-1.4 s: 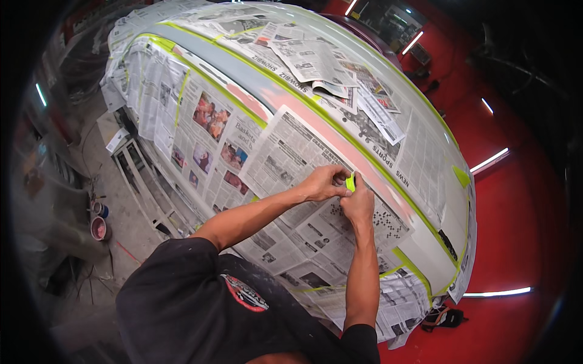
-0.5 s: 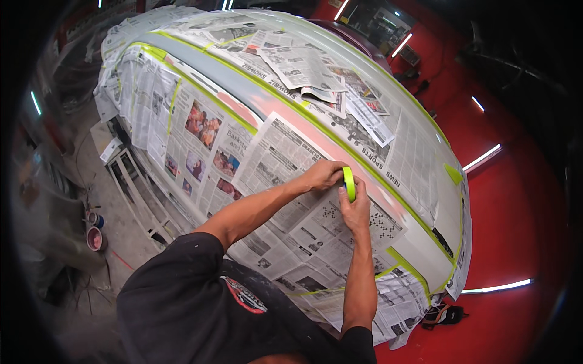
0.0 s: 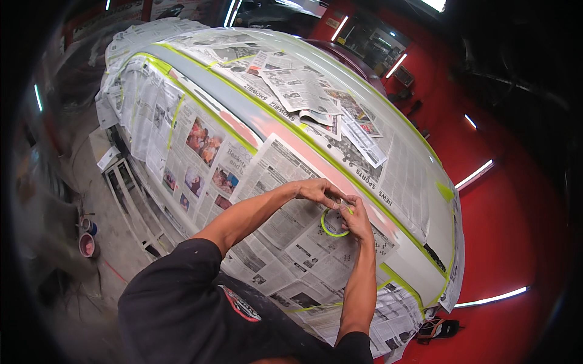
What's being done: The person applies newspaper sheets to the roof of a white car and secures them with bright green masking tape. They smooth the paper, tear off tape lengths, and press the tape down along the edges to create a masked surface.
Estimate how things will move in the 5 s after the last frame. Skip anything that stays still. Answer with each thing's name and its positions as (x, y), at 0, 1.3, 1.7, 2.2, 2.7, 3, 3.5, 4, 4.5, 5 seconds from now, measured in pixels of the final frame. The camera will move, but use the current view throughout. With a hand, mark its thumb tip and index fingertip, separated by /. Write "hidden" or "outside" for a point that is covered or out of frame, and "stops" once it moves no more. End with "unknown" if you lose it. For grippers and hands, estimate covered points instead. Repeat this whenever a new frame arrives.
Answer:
green masking tape roll: (336, 222) (348, 213) (346, 209) (339, 188) (357, 202) (361, 214) (356, 218) (369, 211) stops
left hand: (337, 209)/(348, 200) (340, 189)/(341, 190) (337, 193)/(346, 188) (339, 169)/(333, 169) (333, 167)/(328, 166) (306, 150)/(302, 150) (270, 129)/(270, 132) (277, 132)/(273, 131) (269, 128)/(245, 118) (307, 172)/(296, 145)
right hand: (340, 205)/(345, 198) (355, 204)/(354, 203) (350, 206)/(348, 202) (344, 203)/(344, 193) (344, 211)/(348, 199) (356, 217)/(357, 206) (358, 219)/(362, 204) (381, 208)/(377, 200) (377, 210)/(376, 204) (376, 208)/(375, 202)

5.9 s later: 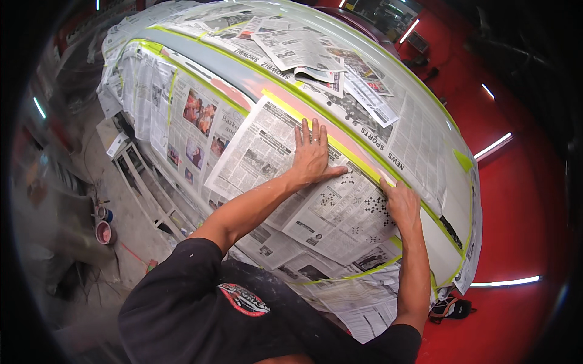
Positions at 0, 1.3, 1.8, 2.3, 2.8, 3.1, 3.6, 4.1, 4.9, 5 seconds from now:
green masking tape roll: hidden (437, 233) (428, 242) (413, 278) (342, 345) (313, 363) (346, 331) (391, 330) (419, 326) (421, 318)
newspaper sheet with crosswords: (301, 187) (301, 187) (301, 187) (310, 203) (307, 251) (338, 292) (399, 330) (429, 322) (450, 298) (451, 293)
left hand: (345, 170)/(320, 125) (365, 202)/(370, 174) (399, 219)/(409, 202) (382, 241)/(388, 240) (366, 310)/(367, 307) (370, 304)/(402, 297) (438, 295)/(443, 284) (451, 287)/(451, 284) (466, 269)/(466, 264) (466, 262)/(466, 256)
right hand: (394, 194)/(383, 180) (416, 215)/(419, 219) (414, 219)/(414, 221) (397, 264)/(399, 267) (370, 315)/(370, 311) outside (344, 298)/(357, 320) (387, 300)/(401, 319) (413, 318)/(417, 317) (416, 313)/(420, 311)

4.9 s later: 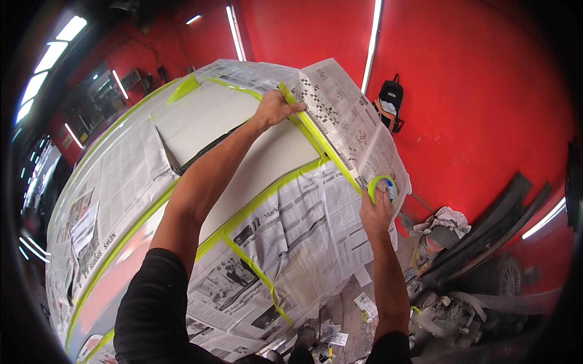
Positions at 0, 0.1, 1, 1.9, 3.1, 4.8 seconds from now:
green masking tape roll: (382, 189) (371, 183) (366, 180) (361, 183) (342, 164) (318, 97)
newspaper sheet with crosswords: (351, 132) (346, 128) (340, 122) (334, 127) (335, 126) (333, 112)
left hand: (304, 106)/(300, 103) (296, 104)/(289, 102) (298, 100)/(296, 102) (286, 100)/(277, 99) (285, 103)/(274, 104) (266, 103)/(256, 87)
right hand: (367, 198)/(365, 192) (361, 191)/(360, 184) (357, 187)/(354, 176) (351, 191)/(349, 176) (331, 173)/(327, 163) (281, 105)/(298, 100)

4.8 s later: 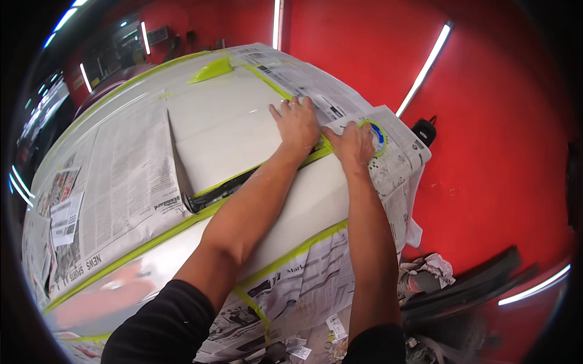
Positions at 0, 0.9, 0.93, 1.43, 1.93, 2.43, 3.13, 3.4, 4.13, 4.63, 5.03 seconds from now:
green masking tape roll: (373, 137) (366, 272) (363, 276) (379, 274) (385, 163) (369, 155) (407, 134) (391, 130) (398, 111) (403, 122) (370, 113)
newspaper sheet with crosswords: (387, 164) (369, 176) (369, 177) (381, 168) stops
short green tape strip: hidden hidden hidden hidden hidden hidden (369, 126) (368, 125) (376, 115) stops
left hand: (310, 123)/(303, 100) (358, 176)/(355, 139) (357, 176)/(354, 139) (362, 162)/(358, 141) (370, 172)/(375, 145) (361, 145)/(360, 143) (348, 122)/(349, 124) (350, 124)/(351, 124) (368, 168)/(368, 155) (369, 168)/(369, 157) (358, 145)/(350, 113)
right hand: (328, 133)/(348, 131) (356, 248)/(369, 255) (353, 252)/(365, 260) (367, 264)/(382, 259) (371, 171)/(407, 144) (368, 167)/(380, 146) (398, 122)/(397, 125) (374, 123)/(374, 127) (377, 108)/(380, 108) (378, 116)/(394, 107) (371, 102)/(378, 96)

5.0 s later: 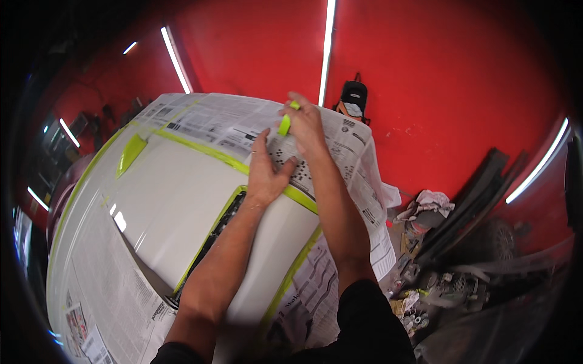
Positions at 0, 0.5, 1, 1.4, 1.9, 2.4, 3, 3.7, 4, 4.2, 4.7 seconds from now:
green masking tape roll: (289, 118) (309, 146) (309, 146) (313, 159) (307, 162) (304, 169) (296, 162) stops
newspaper sheet with crosswords: (332, 159) (332, 159) (332, 159) (332, 159) (332, 159) (332, 159) (332, 159) (312, 167) (305, 162) (299, 167) (297, 166)
short green tape strip: hidden hidden hidden hidden hidden hidden (383, 186) (368, 157) (356, 157) (336, 171) hidden
left hand: (290, 160)/(268, 132) (300, 165)/(301, 152) (300, 168)/(303, 154) (313, 178)/(307, 168) (310, 186)/(306, 175) (307, 185)/(303, 179) (302, 179)/(297, 169) stops
right hand: (284, 108)/(289, 96) (314, 149)/(324, 126) (323, 156)/(328, 137) (336, 148)/(337, 146) (361, 211)/(367, 202) (315, 194)/(317, 192) (384, 186)/(386, 178) (365, 161)/(368, 151) (350, 166)/(354, 155) (333, 177)/(336, 168) (328, 180)/(331, 180)

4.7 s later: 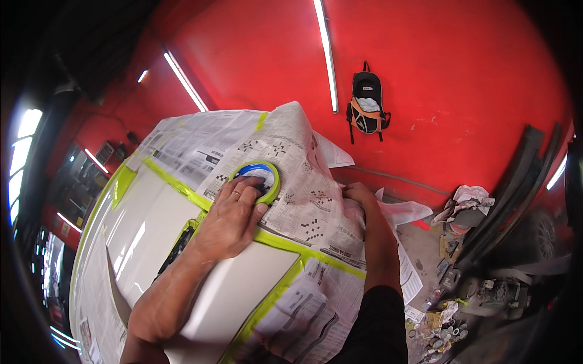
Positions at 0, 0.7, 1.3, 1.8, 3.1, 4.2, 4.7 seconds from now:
green masking tape roll: (255, 183) (258, 171) (230, 157) (168, 188) hidden hidden hidden
newspaper sheet with crosswords: (296, 182) (313, 192) (313, 192) (313, 192) hidden hidden hidden
left hand: (261, 207)/(257, 196) (257, 196)/(255, 183) (242, 180)/(233, 169) (187, 223)/(168, 202) unknown
right hand: (337, 193)/(343, 192) (403, 175)/(414, 173) outside outside outside outside outside

